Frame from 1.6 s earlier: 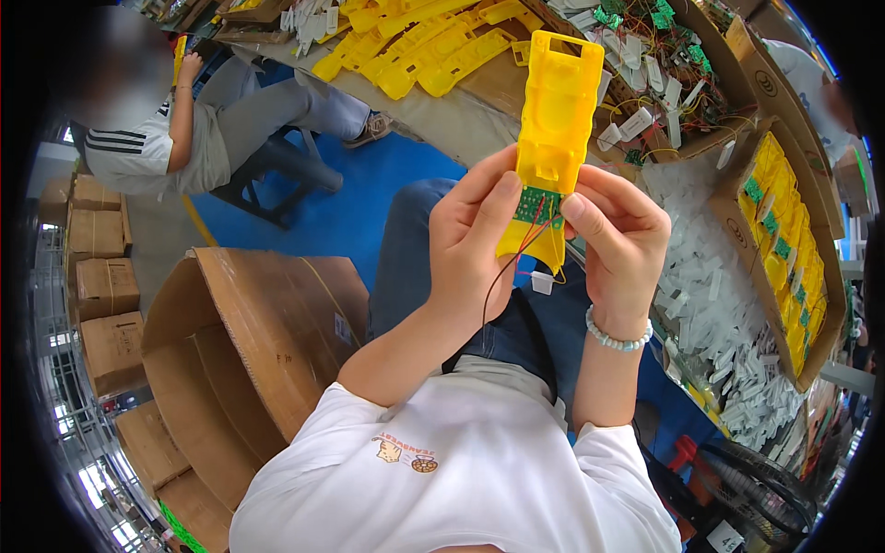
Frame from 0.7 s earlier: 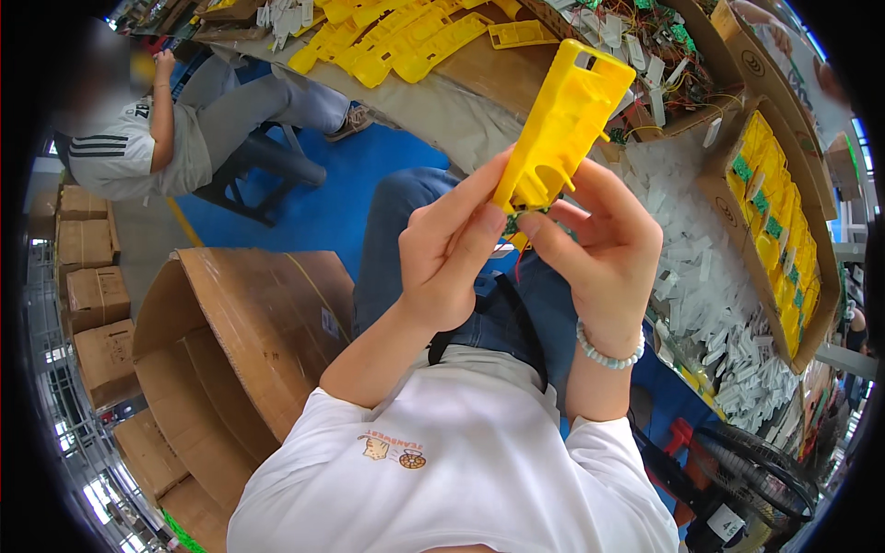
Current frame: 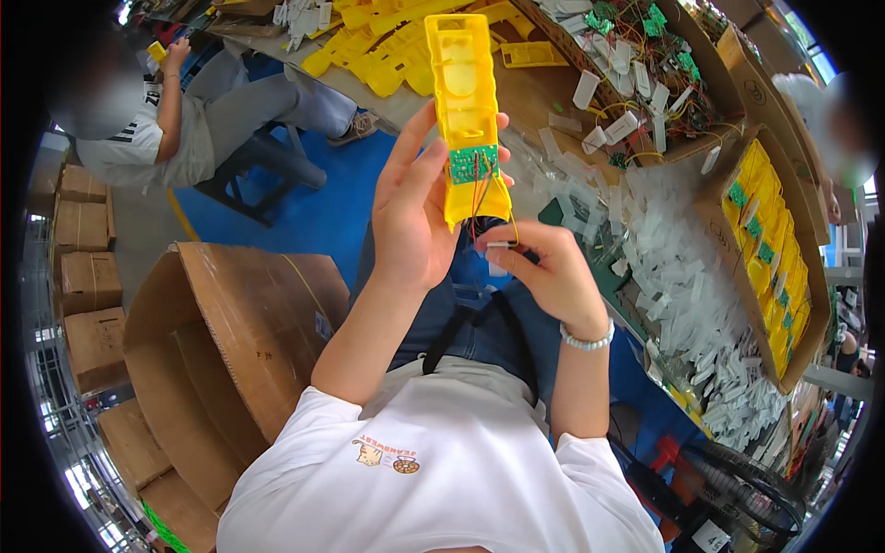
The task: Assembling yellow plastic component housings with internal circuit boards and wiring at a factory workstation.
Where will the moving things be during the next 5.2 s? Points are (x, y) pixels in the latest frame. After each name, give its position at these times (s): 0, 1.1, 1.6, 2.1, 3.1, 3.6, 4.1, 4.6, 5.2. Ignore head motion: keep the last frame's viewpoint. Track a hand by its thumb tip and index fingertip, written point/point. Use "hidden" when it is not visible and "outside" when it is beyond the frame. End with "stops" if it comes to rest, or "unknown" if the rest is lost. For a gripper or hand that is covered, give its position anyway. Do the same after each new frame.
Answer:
yellow plastic housing: (467, 122) (518, 221) (538, 239) (557, 267) (452, 184) (343, 170) (299, 166) (272, 87) (359, 134)
green circuit board with wires: (473, 165) (493, 279) (505, 304) (515, 333) (447, 237) (345, 202) (308, 187) (295, 113) (385, 194)
white wired module: (499, 250) (580, 191) (576, 172) (589, 201) hidden hidden hidden hidden hidden
white oval switch cover: hidden hidden hidden hidden hidden hidden hidden outside (399, 202)
left hand: (442, 143)/(457, 96) (490, 239)/(514, 198) (498, 256)/(537, 219) (505, 279)/(552, 254) (432, 207)/(454, 169) (322, 182)/(349, 160) (282, 175)/(301, 151) (246, 93)/(287, 69) (310, 126)/(351, 80)
right hand: (497, 260)/(490, 238) (582, 205)/(612, 202) (603, 202)/(612, 163) (564, 186)/(584, 171) (465, 166)/(468, 134) outside outside outside (424, 201)/(415, 151)

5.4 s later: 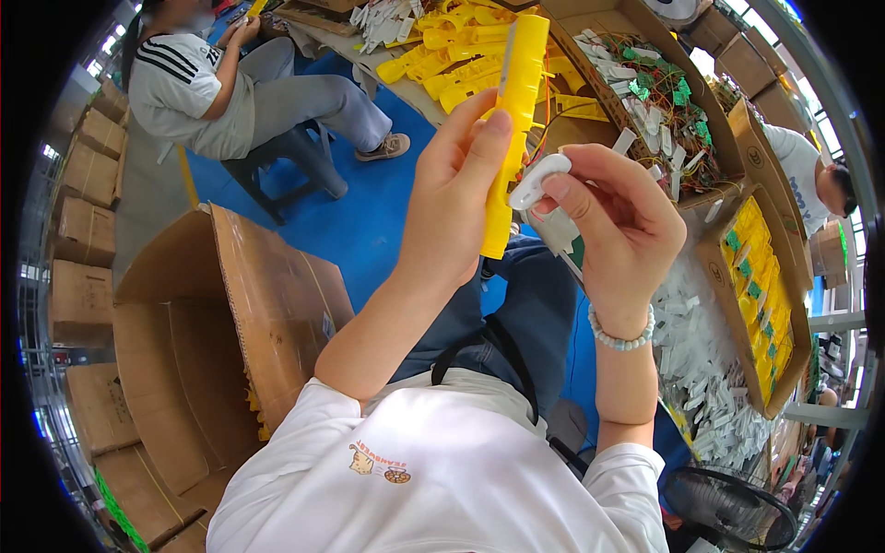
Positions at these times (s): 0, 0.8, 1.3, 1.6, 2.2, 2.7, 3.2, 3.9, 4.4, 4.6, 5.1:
yellow plastic housing: (513, 131) (548, 146) (564, 149) (538, 157) (511, 133) (609, 194) (789, 350) (776, 357) (787, 359) (773, 366) (779, 359)
green circuit board with wires: hidden hidden hidden hidden (555, 184) (607, 249) hidden hidden hidden hidden hidden
white wired module: (507, 58) (548, 86) (568, 100) hidden hidden hidden hidden hidden hidden hidden hidden
white oval switch cover: (539, 181) (563, 177) (569, 191) (547, 186) (529, 186) (620, 255) (787, 366) hidden hidden hidden hidden
left hand: (496, 111)/(508, 96) (542, 130)/(541, 115) (565, 149)/(555, 123) (528, 147)/(555, 150) (491, 139)/(540, 102) (539, 176)/(549, 155) (428, 137)/(448, 116) (395, 114)/(416, 97) unknown
right hand: (560, 185)/(565, 154) (572, 174)/(574, 160) (577, 184)/(584, 175) (554, 184)/(558, 175) (539, 213)/(580, 169) (617, 268)/(640, 242) (777, 367)/(780, 364) (775, 365)/(780, 378) (785, 371)/(793, 384) (791, 366)/(799, 381) (738, 213)/(744, 201)

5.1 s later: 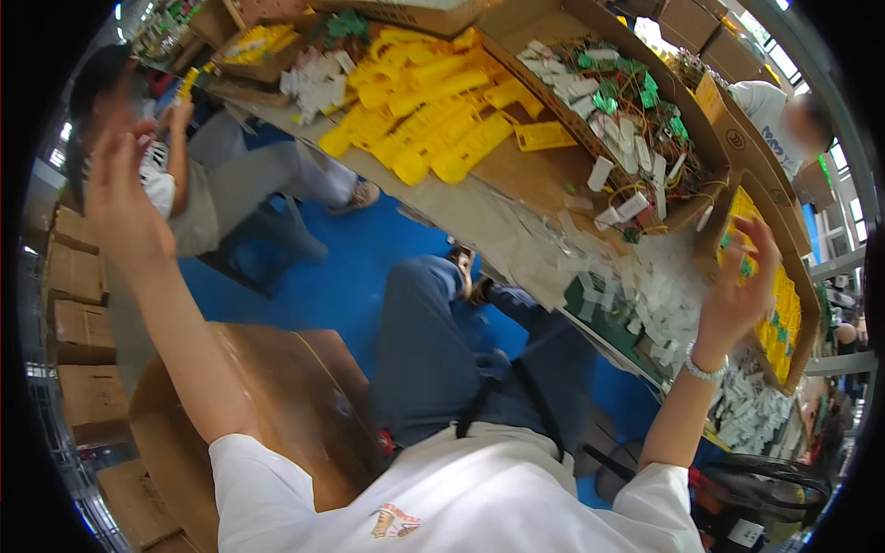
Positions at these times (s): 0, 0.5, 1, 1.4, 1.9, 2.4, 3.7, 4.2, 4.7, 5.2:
yellow plastic housing: (473, 147) (467, 145) (350, 217) (235, 288) (276, 290) (333, 267) (544, 195) (442, 233) (500, 227) (518, 227)
green circuit board with wires: hidden hidden hidden hidden hidden (600, 93) (638, 273) (570, 277) (523, 291) (518, 284)
white wired module: hidden hidden hidden hidden hidden hidden (574, 363) (515, 368) (514, 382) (518, 349)
left hand: (117, 147)/(125, 120) (196, 307)/(193, 283) (286, 269)/(317, 224) (206, 304)/(248, 250) (248, 283)/(277, 266) (351, 277)/(344, 231) (614, 294)/(578, 196) (546, 282)/(515, 232) (458, 227)/(503, 207) (482, 239)/(494, 201)
right hand: (733, 234)/(738, 217) (452, 179)/(455, 176) (400, 302)/(393, 286) (324, 341)/(315, 327) (611, 67)/(611, 58) (605, 99)/(608, 88) (668, 278)/(668, 251) (598, 278)/(592, 262) (558, 291)/(552, 277) (545, 278)/(543, 267)

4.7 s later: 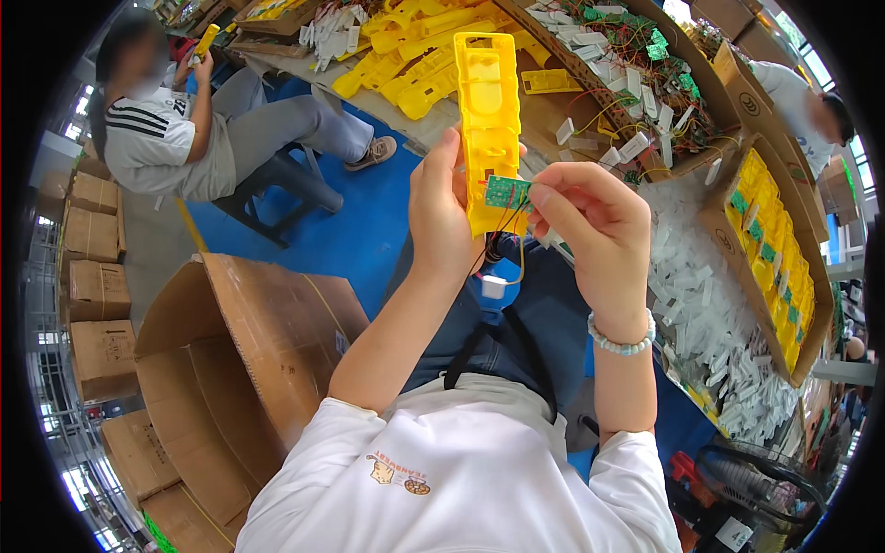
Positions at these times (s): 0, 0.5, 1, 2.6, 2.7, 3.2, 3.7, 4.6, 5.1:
yellow plastic housing: (489, 135) (507, 137) (497, 134) (481, 114) (473, 115) (463, 124) (526, 181) (552, 220) (581, 243)
green circuit board with wires: (507, 194) (505, 191) (493, 194) (499, 157) (494, 153) (481, 164) (518, 235) (535, 276) (542, 309)
white wired module: (494, 288) (502, 257) (492, 251) (513, 267) (506, 281) (551, 221) (596, 144) (586, 151) (621, 177)
left hand: (449, 133)/(495, 120) (470, 144)/(488, 117) (468, 175)/(469, 118) (470, 140)/(452, 85) (462, 141)/(444, 84) (471, 154)/(445, 96) (511, 215)/(517, 156) (526, 238)/(540, 195) (531, 258)/(573, 230)
right hand: (543, 196)/(537, 184) (532, 187)/(532, 177) (520, 190)/(526, 178) (531, 273)/(525, 236) (526, 265)/(517, 234) (542, 218)/(548, 199) (583, 182)/(597, 159) (600, 170)/(605, 144) (587, 172)/(602, 152)

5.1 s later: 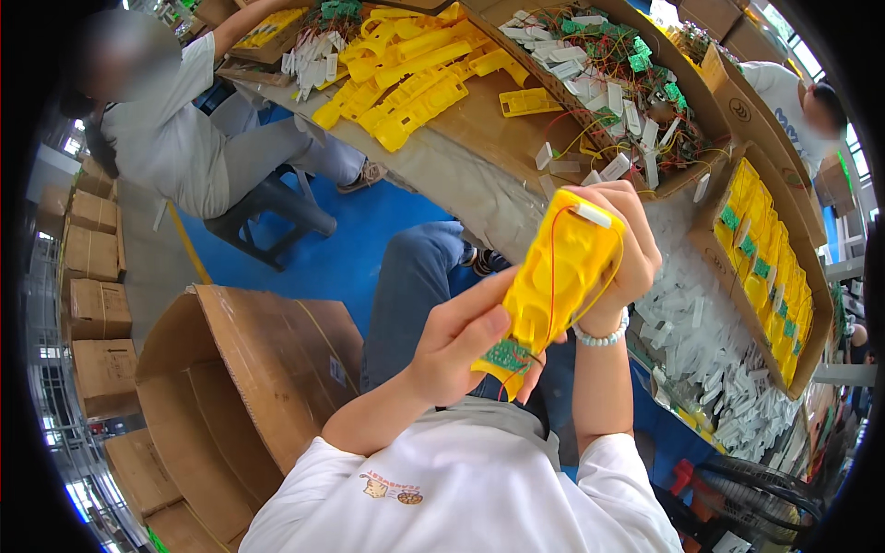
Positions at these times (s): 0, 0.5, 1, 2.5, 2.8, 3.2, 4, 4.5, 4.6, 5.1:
yellow plastic housing: (549, 288) (527, 242) (498, 228) (296, 203) (282, 203) (321, 263) (467, 234) (477, 236) (473, 236) (484, 241)
green circuit board with wires: (507, 355) (499, 296) (486, 277) (307, 226) (304, 238) (354, 296) hidden hidden hidden hidden
white wired module: (592, 214) hidden hidden hidden hidden hidden (452, 163) (469, 171) (460, 172) (472, 184)
white oval switch cover: hidden hidden hidden outside (378, 125) (381, 306) (495, 279) (491, 272) (491, 270) (496, 280)
left hand: (493, 308)/(543, 272) (497, 265)/(489, 226) (481, 254)/(483, 206) (285, 210)/(303, 184) (255, 210)/(285, 165) (287, 261)/(305, 201) (457, 230)/(451, 179) (460, 229)/(460, 184) (448, 228)/(453, 183) (475, 246)/(463, 195)
right hand: (556, 211)/(571, 189) (540, 242)/(526, 210) (503, 210)/(502, 181) outside (390, 122)/(367, 96) (400, 312)/(386, 295) (506, 283)/(512, 243) (499, 270)/(500, 251) (499, 267)/(500, 249) (502, 273)/(504, 262)

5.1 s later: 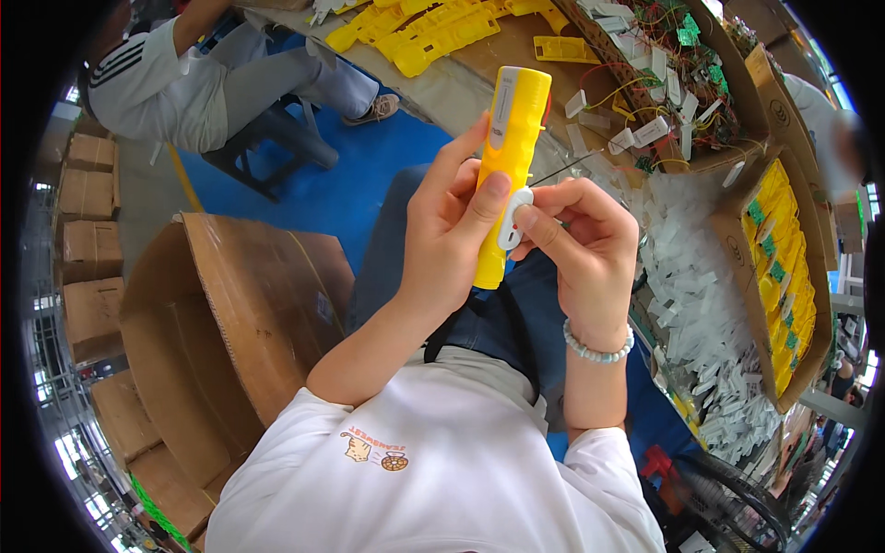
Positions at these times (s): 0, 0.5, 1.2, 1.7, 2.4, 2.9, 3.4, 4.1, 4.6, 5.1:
yellow plastic housing: (507, 173) (499, 158) (445, 133) (441, 133) (800, 278) (799, 357) (804, 352) (841, 330) hidden hidden
green circuit board with wires: hidden hidden (494, 193) (492, 201) (765, 304) (786, 369) hidden hidden hidden hidden
white oval switch cover: (516, 218) (504, 207) (464, 202) (462, 205) hidden hidden hidden hidden hidden hidden
left hand: (498, 175)/(488, 120) (488, 157)/(507, 129) (418, 155)/(469, 113) (417, 171)/(479, 120) (565, 233)/(589, 204) (321, 66)/(338, 55) (215, 96)/(227, 83) (218, 298)/(215, 295) (259, 296)/(257, 296) (300, 297)/(300, 298)
right hand: (524, 211)/(528, 200) (512, 206)/(516, 186) (479, 222)/(524, 167) (484, 222)/(527, 177) (752, 305)/(773, 312) (783, 369)/(793, 377) (800, 363)/(801, 368) (681, 1)/outside outside outside

